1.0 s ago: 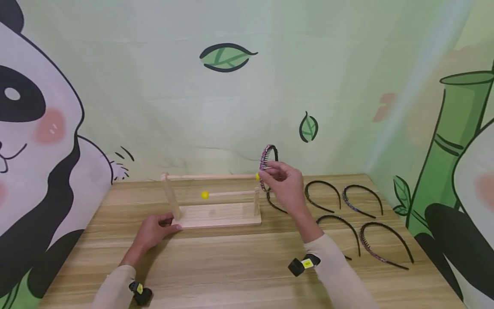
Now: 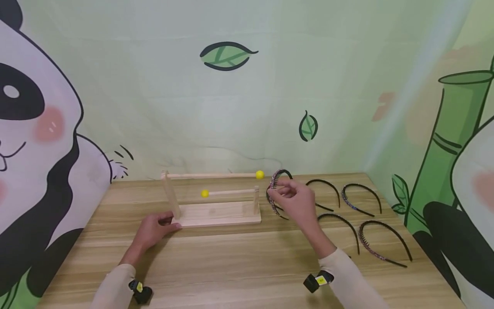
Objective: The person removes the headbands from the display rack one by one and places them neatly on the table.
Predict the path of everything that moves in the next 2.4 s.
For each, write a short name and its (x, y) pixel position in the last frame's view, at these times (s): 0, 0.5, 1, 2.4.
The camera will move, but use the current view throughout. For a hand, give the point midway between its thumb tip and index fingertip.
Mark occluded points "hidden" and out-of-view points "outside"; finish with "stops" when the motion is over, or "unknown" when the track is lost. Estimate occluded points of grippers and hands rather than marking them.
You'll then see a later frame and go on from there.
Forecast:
black headband with pink beads: (279, 184) (282, 198) (283, 217) (285, 232)
right hand: (267, 185) (268, 199) (268, 211) (265, 221)

